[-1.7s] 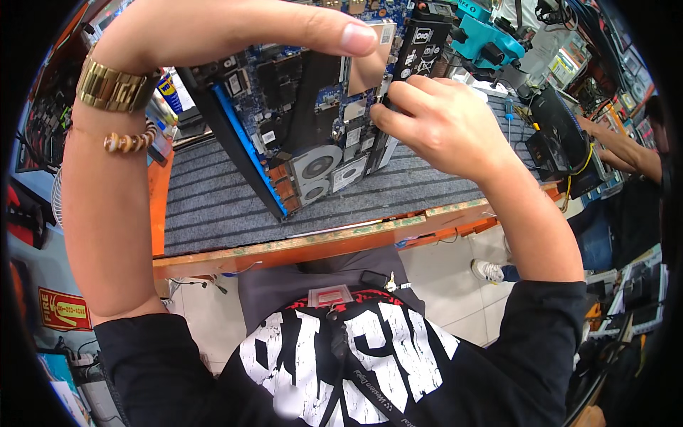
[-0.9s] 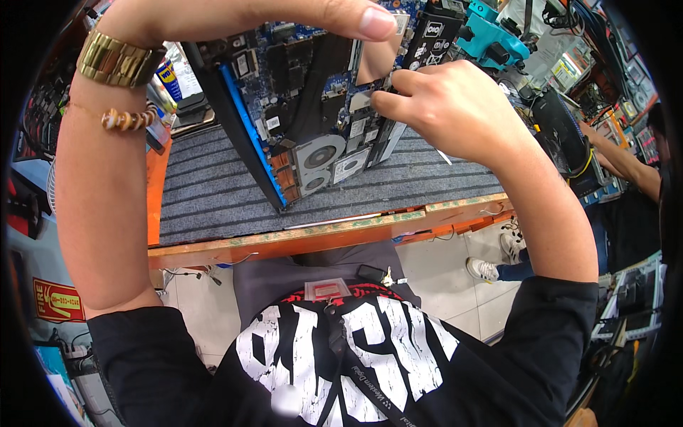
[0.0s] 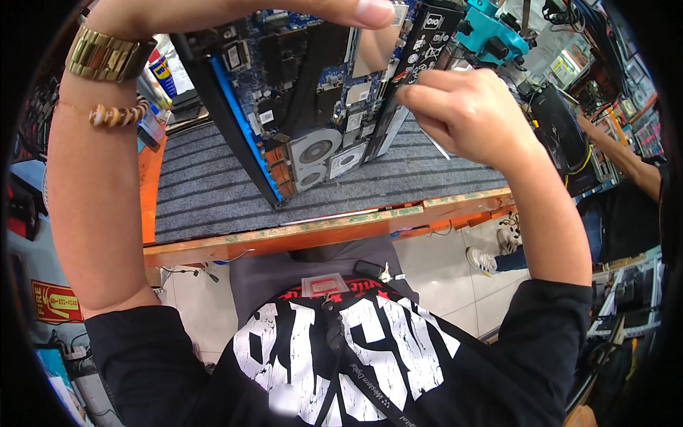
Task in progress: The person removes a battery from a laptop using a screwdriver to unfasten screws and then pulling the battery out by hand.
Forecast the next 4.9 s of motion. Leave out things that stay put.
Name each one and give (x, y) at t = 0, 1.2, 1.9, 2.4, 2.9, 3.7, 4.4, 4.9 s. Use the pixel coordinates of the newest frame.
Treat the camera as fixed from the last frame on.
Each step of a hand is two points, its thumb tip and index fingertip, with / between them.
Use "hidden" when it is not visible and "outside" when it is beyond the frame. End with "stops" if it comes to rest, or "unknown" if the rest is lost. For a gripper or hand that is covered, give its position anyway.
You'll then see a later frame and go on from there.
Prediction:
laptop with exposed motherboard: (320, 80) (335, 83) (318, 85) (317, 86) (320, 84) (296, 91) (331, 95) (333, 96)
left hand: (416, 99)/outside (322, 6)/outside outside outside (319, 9)/outside unknown
right hand: (421, 110)/(409, 99) (373, 144)/(411, 109) (362, 146)/(399, 118) (363, 146)/(397, 119) (359, 152)/(394, 124) (365, 154)/(396, 125) (373, 152)/(400, 125) (375, 151)/(401, 125)

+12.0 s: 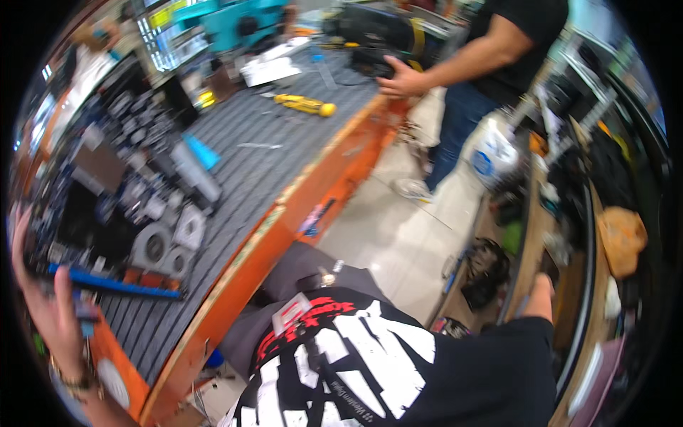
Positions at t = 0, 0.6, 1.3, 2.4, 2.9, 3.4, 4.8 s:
laptop with exposed motherboard: (123, 192) (124, 202) (124, 202) (125, 201) (134, 200) stops
yellow and black electric screwdriver: (301, 104) (301, 104) (301, 104) (279, 79) (169, 99) (154, 108) (143, 101)
left hand: (54, 271)/(28, 234) (29, 263)/(32, 219) (25, 214)/(37, 189) (65, 135)/(72, 90) (102, 141)/(101, 84) (105, 138)/(103, 83) (94, 102)/(105, 84)
right hand: (537, 284)/(536, 289) (405, 139)/(420, 135) (268, 153)/(280, 150) (295, 100)/(301, 82) (226, 123)/(216, 89) (214, 127)/(211, 93) (207, 114)/(202, 72)

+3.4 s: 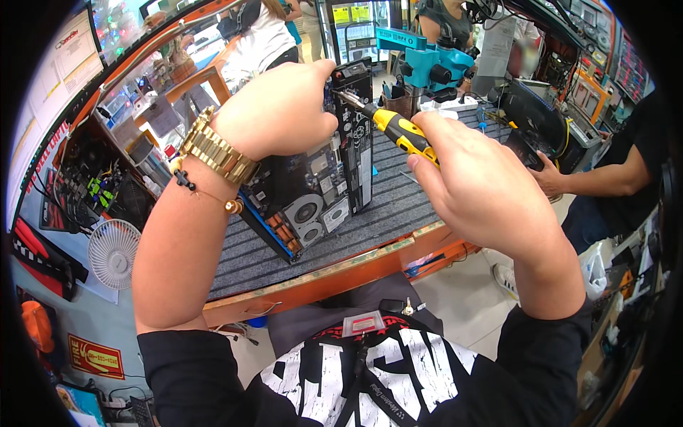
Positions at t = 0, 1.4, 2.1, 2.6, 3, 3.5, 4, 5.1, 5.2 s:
yellow and black electric screwdriver: (401, 131) (401, 125) (402, 125) (411, 130) (447, 137) (449, 128) (430, 177) (389, 212) (389, 211)
left hand: (318, 111)/(325, 66) (318, 78)/(324, 67) (316, 77)/(323, 64) (318, 75)/(327, 59) (348, 87)/(344, 77) (361, 65)/(354, 61) (348, 84)/(344, 81) (356, 84)/(347, 79) (357, 84)/(346, 79)
right hand: (422, 162)/(427, 137) (425, 153)/(428, 120) (429, 153)/(434, 120) (434, 157)/(435, 122) (462, 165)/(459, 124) (453, 155)/(458, 134) (429, 199)/(437, 190) (393, 232)/(401, 224) (393, 232)/(401, 223)

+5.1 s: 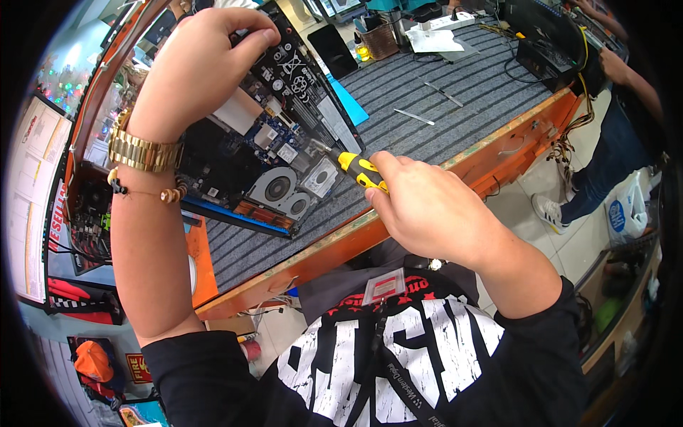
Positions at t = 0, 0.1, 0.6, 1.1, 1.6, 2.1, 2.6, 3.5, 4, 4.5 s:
yellow and black electric screwdriver: (361, 170) (361, 168) (356, 170) (354, 170) (356, 169) (357, 169) (362, 169) (395, 185) (423, 192) (398, 191)
left hand: (269, 34)/(265, 33) (271, 34)/(266, 33) (272, 34)/(267, 31) (273, 33)/(269, 31) (273, 34)/(268, 33) (267, 35)/(258, 36) (178, 30)/(179, 53) (279, 152)/(277, 146) (290, 130)/(288, 124) (256, 40)/(249, 36)
right hand: (378, 191)/(390, 177) (378, 191)/(390, 175) (373, 191)/(390, 183) (372, 189)/(389, 183) (373, 188)/(388, 181) (374, 188)/(392, 181) (377, 188)/(389, 176) (411, 207)/(401, 178) (443, 221)/(427, 187) (409, 205)/(413, 195)

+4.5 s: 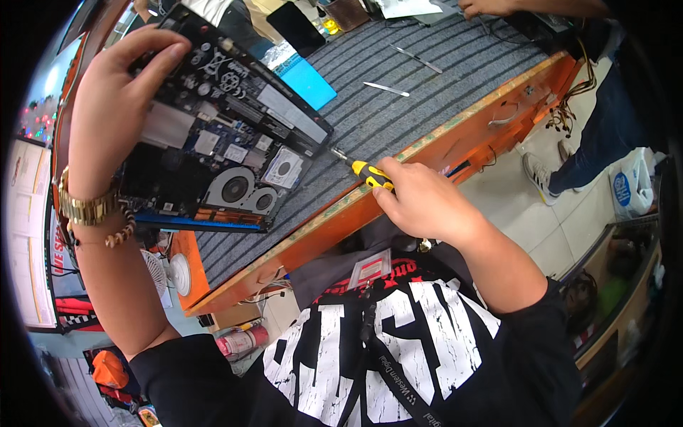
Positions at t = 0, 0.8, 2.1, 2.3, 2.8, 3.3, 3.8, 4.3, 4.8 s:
laptop with exposed motherboard: (201, 144) (189, 153) (189, 154) (189, 153) (194, 150) (191, 141) stops
yellow and black electric screwdriver: (370, 174) (353, 180) (345, 183) (344, 182) (346, 183) (350, 183) (354, 183) (360, 185) (362, 185)
left hand: (177, 48)/(175, 44) (152, 56)/(155, 51) (149, 51)/(154, 49) (150, 51)/(155, 49) (156, 59)/(157, 59) (285, 162)/(283, 157) (304, 142)/(302, 135) stops
right hand: (383, 189)/(389, 177) (368, 195)/(373, 186) (364, 203)/(365, 193) (362, 201)/(366, 193) (361, 199)/(368, 194) (364, 197)/(372, 190) (365, 196)/(373, 188) (370, 198)/(376, 186) (371, 198)/(378, 187)

